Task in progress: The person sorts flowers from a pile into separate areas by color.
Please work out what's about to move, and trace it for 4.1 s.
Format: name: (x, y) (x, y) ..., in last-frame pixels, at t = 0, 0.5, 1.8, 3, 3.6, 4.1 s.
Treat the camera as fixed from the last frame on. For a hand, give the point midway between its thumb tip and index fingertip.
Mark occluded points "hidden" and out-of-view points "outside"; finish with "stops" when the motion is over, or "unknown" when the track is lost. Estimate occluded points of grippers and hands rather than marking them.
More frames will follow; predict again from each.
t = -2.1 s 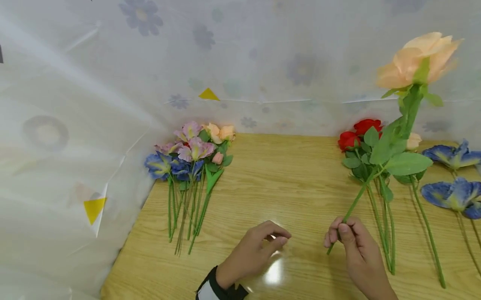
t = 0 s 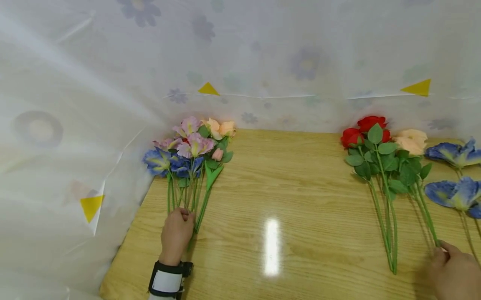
blue iris: (159, 165) (160, 160) (195, 126) (322, 160) (282, 152) (355, 140)
left hand: (193, 214) (183, 207) (222, 197) (295, 231) (288, 225) (207, 203)
right hand: (449, 249) (445, 251) (367, 224) (289, 240) (296, 235) (366, 221)

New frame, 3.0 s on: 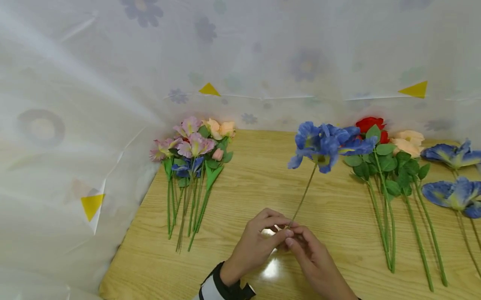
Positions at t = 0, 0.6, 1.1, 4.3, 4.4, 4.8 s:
blue iris: (322, 158) (283, 150) (354, 140) (465, 188) stops
red rose: hidden hidden hidden (174, 96) (182, 92) (214, 92)
left hand: (295, 229) (288, 223) (207, 202) (182, 195) (190, 195) (228, 198)
right hand: (290, 238) (296, 233) (365, 220) unknown

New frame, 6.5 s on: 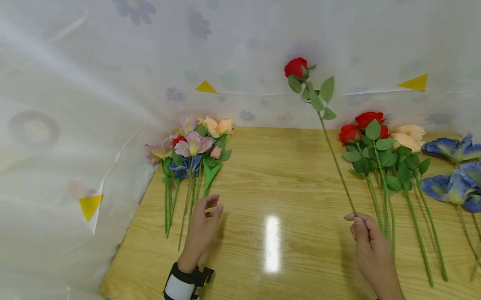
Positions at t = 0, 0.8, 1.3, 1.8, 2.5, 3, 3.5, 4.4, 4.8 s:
red rose: (319, 108) (380, 147) (381, 152) (344, 166) (356, 155) (339, 164) (342, 165) (357, 156) (358, 158)
leafy peach rose: (207, 132) (207, 132) (207, 132) (207, 132) (208, 131) (202, 139) (196, 128) (203, 118) (232, 103)
left hand: (224, 201) (194, 206) (193, 211) (195, 213) (197, 213) (186, 207) (190, 203) (202, 203) (226, 204)
right hand: (353, 219) (426, 247) (424, 252) (408, 261) (406, 257) (402, 258) (401, 259) (385, 247) (349, 233)

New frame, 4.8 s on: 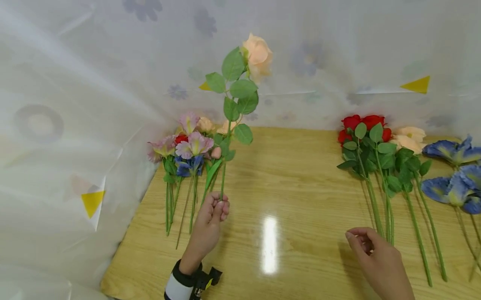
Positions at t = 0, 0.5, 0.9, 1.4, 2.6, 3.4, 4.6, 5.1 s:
leafy peach rose: (235, 102) (311, 100) (341, 111) (361, 113) (440, 168) (432, 170) stops
blue iris: (189, 167) (189, 167) (189, 167) (189, 167) (189, 167) (191, 165) (168, 138) (214, 152)
left hand: (228, 201) (268, 212) (298, 230) (274, 216) (189, 205) (185, 203) (178, 190) (247, 203)
right hand: (349, 233) (307, 217) (296, 220) (338, 212) (462, 250) (453, 255) (449, 244) (337, 227)

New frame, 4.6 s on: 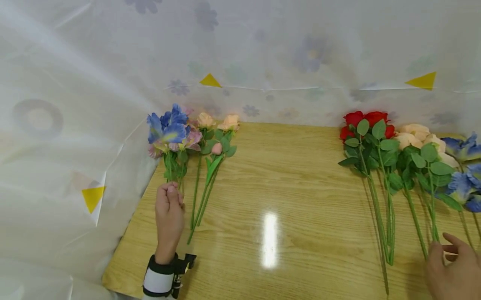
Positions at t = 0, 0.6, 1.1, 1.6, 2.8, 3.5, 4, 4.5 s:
blue iris: (168, 135) (215, 149) (281, 161) (263, 168) hidden hidden (464, 184) (464, 184)
pink tulip: (210, 174) (210, 174) (210, 174) (210, 174) (210, 174) (205, 174) (197, 159) (227, 160)
left hand: (178, 187) (248, 200) (292, 221) (294, 223) (202, 212) (200, 205) (197, 196) (246, 202)
right hand: (450, 243) (338, 225) (295, 235) (303, 241) unknown

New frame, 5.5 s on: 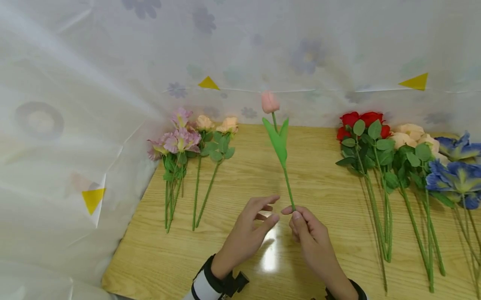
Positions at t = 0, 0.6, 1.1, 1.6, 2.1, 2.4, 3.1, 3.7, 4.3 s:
pink tulip: (283, 163) (329, 169) (341, 179) (337, 181) stops
round peach rose: (220, 155) (220, 155) (220, 155) (228, 150) (289, 139) (306, 144) (360, 139) (453, 168) (437, 169)
left hand: (280, 206) (212, 200) (212, 210) (235, 221) (285, 228) (307, 238) (245, 199) (195, 205) (199, 210)
right hand: (292, 214) (337, 202) (350, 207) (327, 206) (301, 205) (302, 207) (368, 201) (460, 227) (458, 232)

